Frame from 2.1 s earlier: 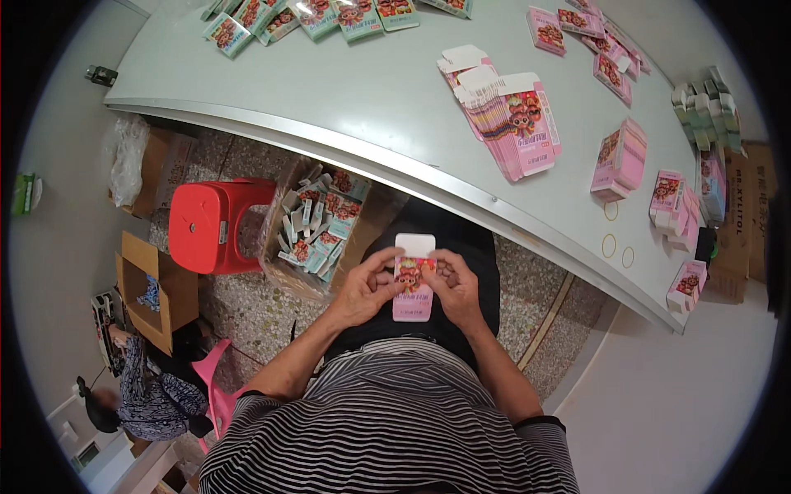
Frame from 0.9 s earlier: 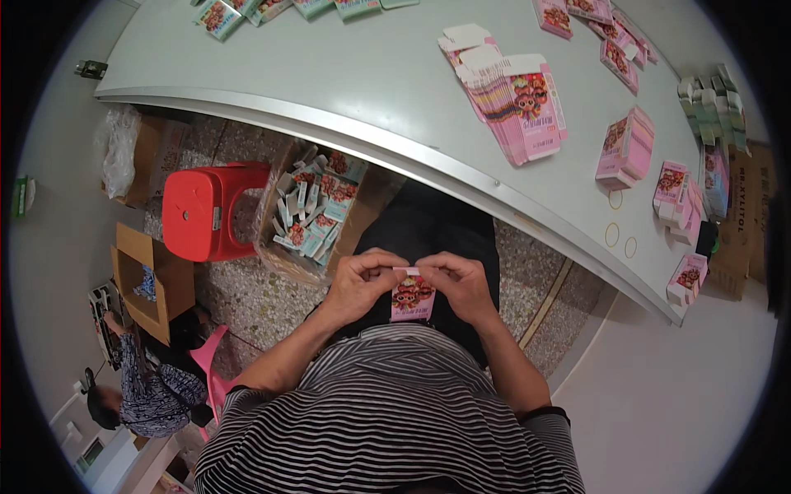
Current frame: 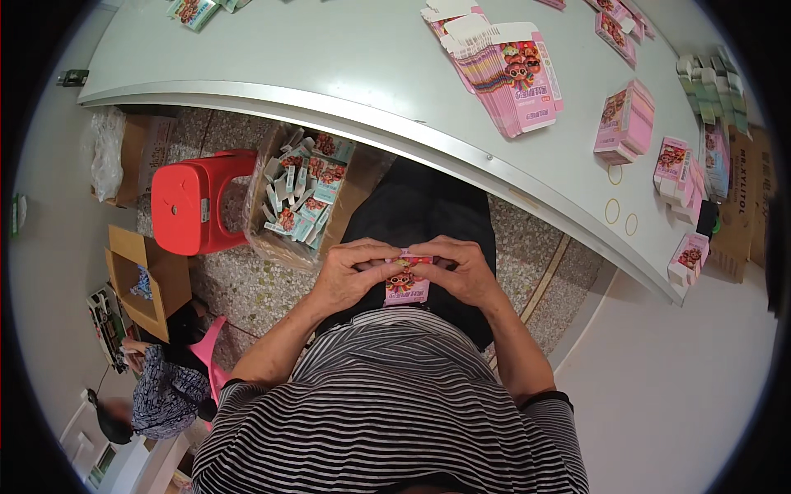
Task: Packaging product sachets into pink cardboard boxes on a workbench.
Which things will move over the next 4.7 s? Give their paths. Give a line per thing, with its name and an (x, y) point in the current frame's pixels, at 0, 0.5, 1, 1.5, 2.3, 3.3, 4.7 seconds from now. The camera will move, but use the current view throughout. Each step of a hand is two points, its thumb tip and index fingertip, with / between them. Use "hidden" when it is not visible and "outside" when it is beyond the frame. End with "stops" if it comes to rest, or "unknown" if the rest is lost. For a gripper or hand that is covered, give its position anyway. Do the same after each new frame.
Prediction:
pink cardboard box: (407, 279) (661, 4) hidden hidden hidden hidden hidden
pink cardboard box: (526, 74) (526, 74) (512, 89) (402, 207) (406, 215) (405, 265) (406, 263)
left hand: (394, 272)/(399, 254) (370, 213)/(369, 192) (387, 226)/(367, 164) (424, 230)/(411, 175) (397, 220)/(371, 171) (390, 243)/(392, 228) (387, 249)/(385, 220)
right hand: (417, 272)/(411, 249) (506, 88)/(574, 60) (481, 127)/(557, 75) (404, 234)/(431, 180) (426, 219)/(437, 188) (419, 246)/(417, 230) (426, 265)/(421, 224)

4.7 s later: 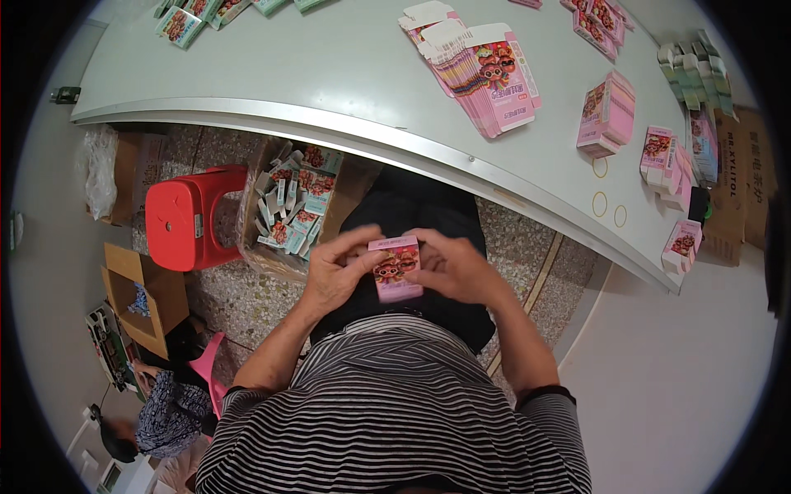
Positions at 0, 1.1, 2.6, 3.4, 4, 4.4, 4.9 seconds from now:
pink cardboard box: (503, 74) (410, 184) (391, 257) (392, 272) (392, 275) (546, 17) hidden
left hand: (376, 255)/(373, 227) (410, 247)/(391, 130) (378, 249)/(380, 229) (375, 257)/(381, 247) (381, 268)/(385, 251) (356, 223)/(354, 199) (369, 230)/(368, 212)
right hand: (416, 268)/(409, 229) (401, 232)/(448, 135) (403, 241)/(401, 237) (405, 251)/(397, 245) (403, 266)/(395, 251) (567, 106)/(559, 80) (483, 84)/(543, 52)

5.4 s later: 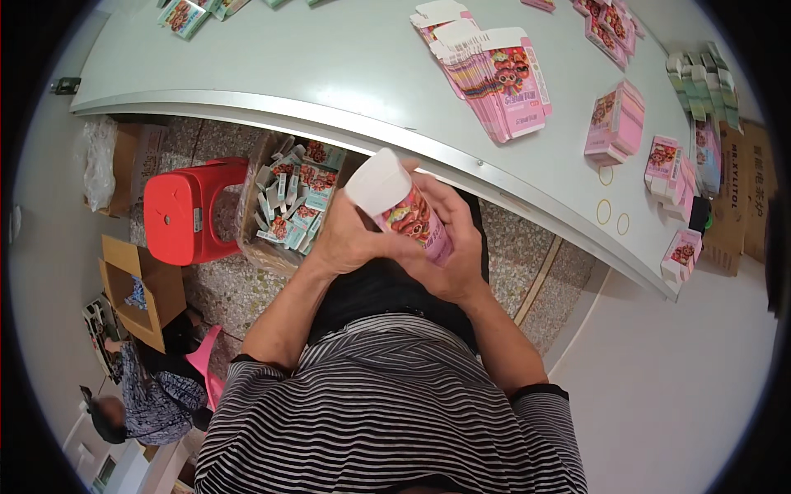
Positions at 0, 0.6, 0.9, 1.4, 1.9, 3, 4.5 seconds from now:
pink cardboard box: (404, 212) (395, 221) (394, 222) (393, 264) (393, 275) (415, 252) hidden
pink cardboard box: (515, 80) (515, 80) (515, 80) (515, 80) (515, 80) (515, 80) (402, 213)
left hand: (416, 258)/(406, 163) (388, 223)/(373, 189) (384, 229)/(365, 184) (382, 248)/(384, 229) (383, 255)/(386, 245) (364, 238)/(361, 211) (396, 217)/(390, 198)
right hand: (392, 253)/(429, 179) (414, 224)/(416, 220) (411, 222)/(418, 191) (406, 249)/(404, 240) (410, 255)/(402, 247) (439, 232)/(439, 209) (397, 226)/(413, 188)

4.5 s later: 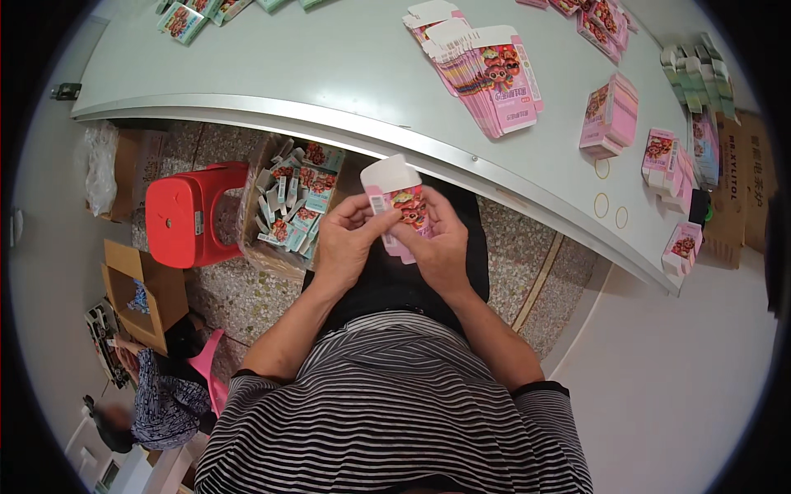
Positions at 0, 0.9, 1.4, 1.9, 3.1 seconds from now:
pink cardboard box: (400, 211) (393, 226) (393, 263) (394, 274) (442, 182)
left hand: (394, 215)/(388, 197) (385, 230)/(361, 187) (382, 249)/(382, 227) (380, 254)/(382, 239) (364, 233)/(361, 203)
right hand: (395, 224)/(411, 187) (406, 231)/(415, 192) (405, 248)/(406, 238) (409, 253)/(404, 243) (503, 176)/(502, 142)

